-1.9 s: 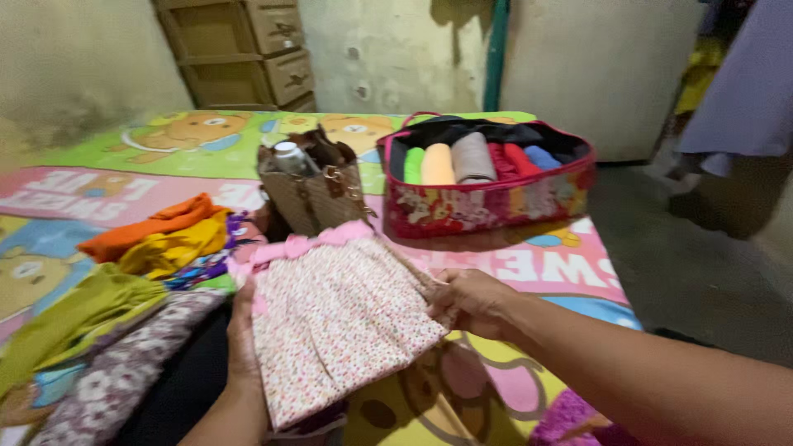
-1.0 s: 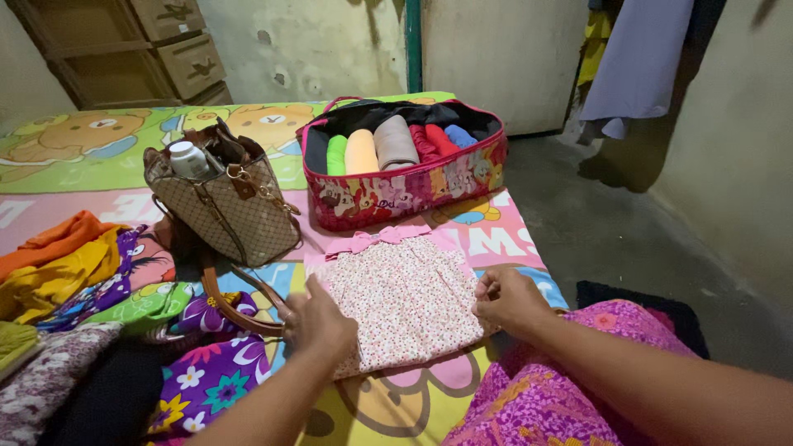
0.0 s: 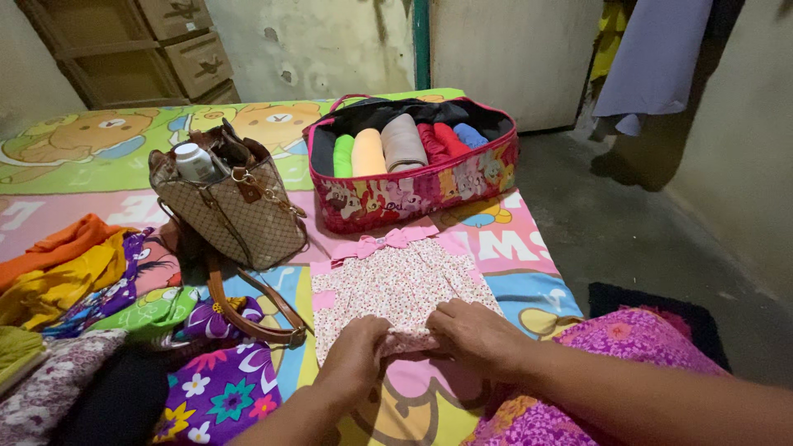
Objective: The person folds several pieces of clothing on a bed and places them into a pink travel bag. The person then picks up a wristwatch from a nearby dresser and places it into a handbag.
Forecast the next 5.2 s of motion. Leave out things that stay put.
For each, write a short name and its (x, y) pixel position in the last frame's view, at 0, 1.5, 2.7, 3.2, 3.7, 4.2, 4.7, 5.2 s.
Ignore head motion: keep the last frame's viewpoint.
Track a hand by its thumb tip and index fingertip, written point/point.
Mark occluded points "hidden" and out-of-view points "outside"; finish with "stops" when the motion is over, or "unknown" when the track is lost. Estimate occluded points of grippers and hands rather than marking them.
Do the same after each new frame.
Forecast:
left hand: (389, 341)/(387, 339) (399, 321)/(388, 325) (415, 311)/(374, 335) (413, 309)/(372, 337) stops
right hand: (437, 355)/(437, 334) (420, 352)/(419, 332) (424, 355)/(431, 324) (425, 364)/(429, 325) stops

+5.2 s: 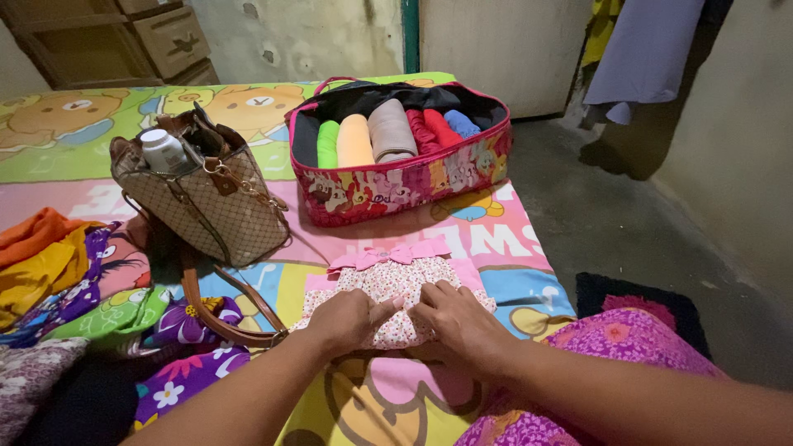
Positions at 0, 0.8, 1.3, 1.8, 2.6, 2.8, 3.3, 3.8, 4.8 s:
floral garment with pink bow: (396, 297) (409, 318) (410, 308) (401, 304) (395, 295) (399, 277) (416, 193) (461, 169) (479, 160)
pink travel bag: (400, 156) (400, 156) (400, 156) (400, 156) (400, 156) (400, 156) (400, 156) (391, 159) (402, 193)
left hand: (402, 304)/(358, 336) (422, 371)/(398, 323) (409, 327)/(388, 321) (405, 313)/(378, 281) (378, 249)/(402, 258) (396, 233)/(417, 246) (410, 185)/(431, 180) (412, 143)/(433, 180) (437, 260)/(435, 256)
right hand: (416, 360)/(416, 323) (438, 354)/(435, 335) (430, 331)/(426, 296) (435, 333)/(414, 302) (408, 281)/(404, 285) (408, 270)/(400, 276) (427, 218)/(459, 192) (465, 189)/(458, 189) (485, 170)/(472, 177)

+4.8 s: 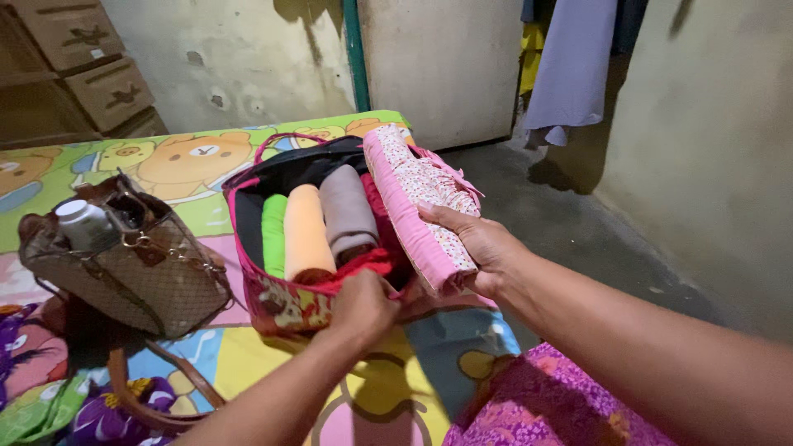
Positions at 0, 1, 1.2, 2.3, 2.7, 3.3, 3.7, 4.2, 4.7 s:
floral garment with pink bow: (416, 204) (308, 253) (291, 261) (273, 256) (281, 259) (253, 196) stops
pink travel bag: (353, 235) (378, 259) (386, 257) (396, 254) (394, 256) (380, 258) (370, 257) (365, 255) (346, 221)
left hand: (395, 299)/(394, 295) (253, 262)/(234, 271) (265, 251)/(252, 271) (251, 242)/(266, 235) (284, 266)/(271, 229) (222, 265)/(279, 262) (235, 329)/(272, 333) (224, 327)/(260, 327) (239, 281)/(263, 269)
right hand: (426, 210)/(418, 216) (315, 239)/(308, 244) (300, 250)/(297, 257) (274, 275)/(318, 276) (292, 286)/(322, 248) (374, 259)/(365, 252) (481, 224)/(536, 212) (455, 244)/(440, 262) (431, 208)/(409, 232)

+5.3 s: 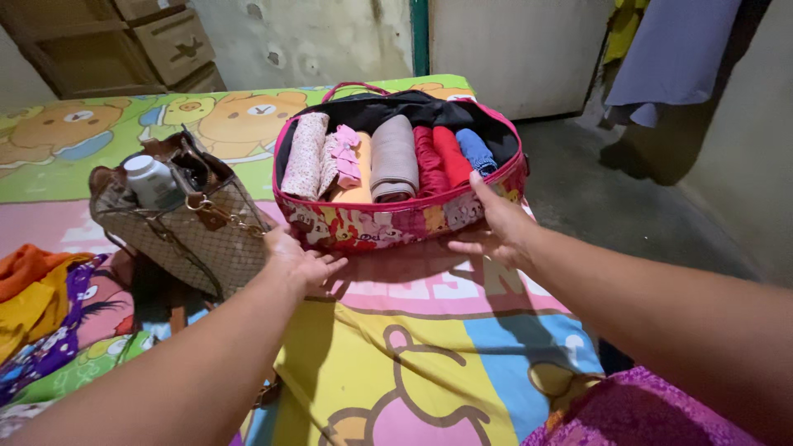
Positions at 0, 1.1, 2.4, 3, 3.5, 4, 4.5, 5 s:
yellow garment: (22, 320) (22, 320) (30, 311) (322, 341) (381, 317) (403, 285) (404, 317) (413, 346)
left hand: (291, 222)/(320, 232) (186, 273)/(159, 270) (38, 240)/(56, 239) (338, 308)/(356, 299) (351, 233)/(388, 238) (351, 217)/(352, 224) (341, 369)/(341, 351) (349, 359)/(347, 331)
right hand: (475, 176)/(462, 200) (235, 220)/(248, 243) (222, 284)/(234, 302) (331, 232)/(311, 271) (398, 238)/(382, 245) (455, 202)/(447, 193) (485, 328)/(472, 318) (493, 361)/(480, 347)

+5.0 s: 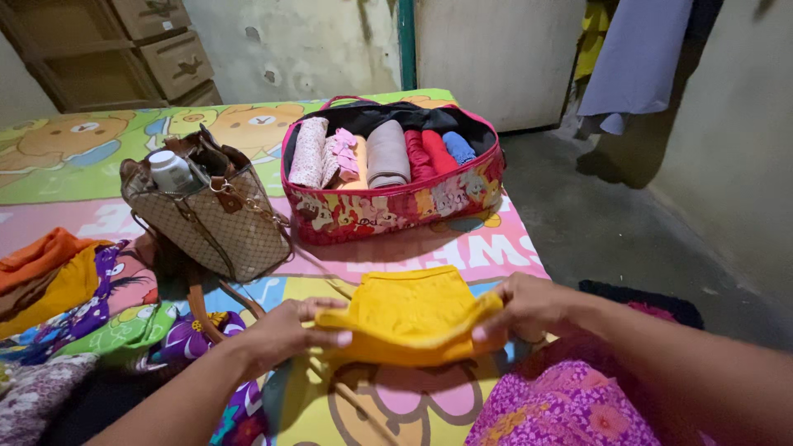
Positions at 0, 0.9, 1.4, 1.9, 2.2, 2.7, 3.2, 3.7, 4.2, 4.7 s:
yellow garment: (409, 317) (400, 299) (393, 294) (398, 294) (407, 318) (405, 305) (402, 304) (403, 289) (403, 300) (403, 313)
left hand: (350, 338)/(346, 316) (455, 333)/(428, 292) (412, 274)/(410, 289) (382, 279)/(378, 256) (376, 292)/(364, 280) (409, 342)/(399, 336) (397, 340)/(400, 336) (418, 334)/(412, 319) (399, 330)/(394, 326) (386, 333)/(384, 330)
right hand: (482, 337)/(470, 327) (452, 309)/(482, 301) (441, 261)/(443, 258) (430, 324)/(397, 318) (435, 368)/(416, 355) (419, 337)/(429, 338) (424, 378)/(415, 349) (417, 340)/(421, 331) (421, 353)/(418, 326) (412, 350)/(421, 334)

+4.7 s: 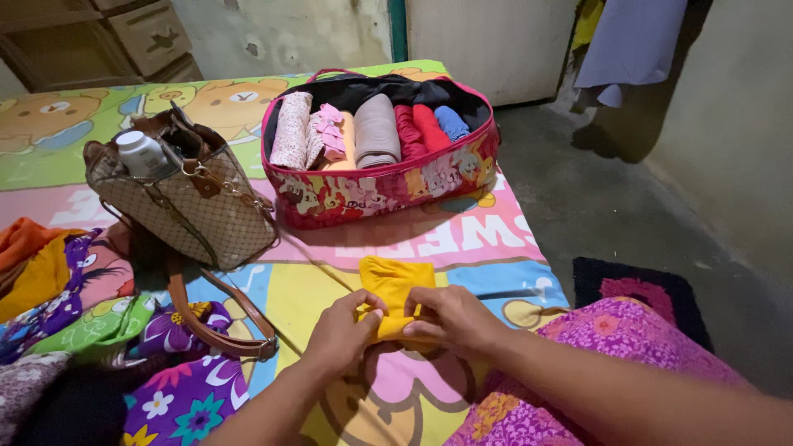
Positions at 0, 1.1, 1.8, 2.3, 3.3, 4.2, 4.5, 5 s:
pink travel bag: (380, 154) (380, 154) (380, 154) (380, 154) (375, 161) (389, 179) (386, 180) (384, 184)
yellow garment: (395, 297) (392, 296) (405, 314) (417, 234) (473, 145) (451, 199) (449, 215) (436, 217)
left hand: (379, 316)/(377, 313) (381, 307)/(355, 308) (391, 288)/(405, 312) (411, 204)/(433, 223) (414, 223)/(414, 210) (462, 254)/(459, 212) (465, 272)/(461, 229) (456, 282)/(442, 239)
right hand: (406, 333)/(414, 317) (411, 327)/(412, 314) (415, 306)/(412, 307) (425, 239)/(412, 246) (477, 164)/(479, 141) (477, 205)/(465, 202) (466, 227)/(467, 224) (457, 236)/(443, 224)

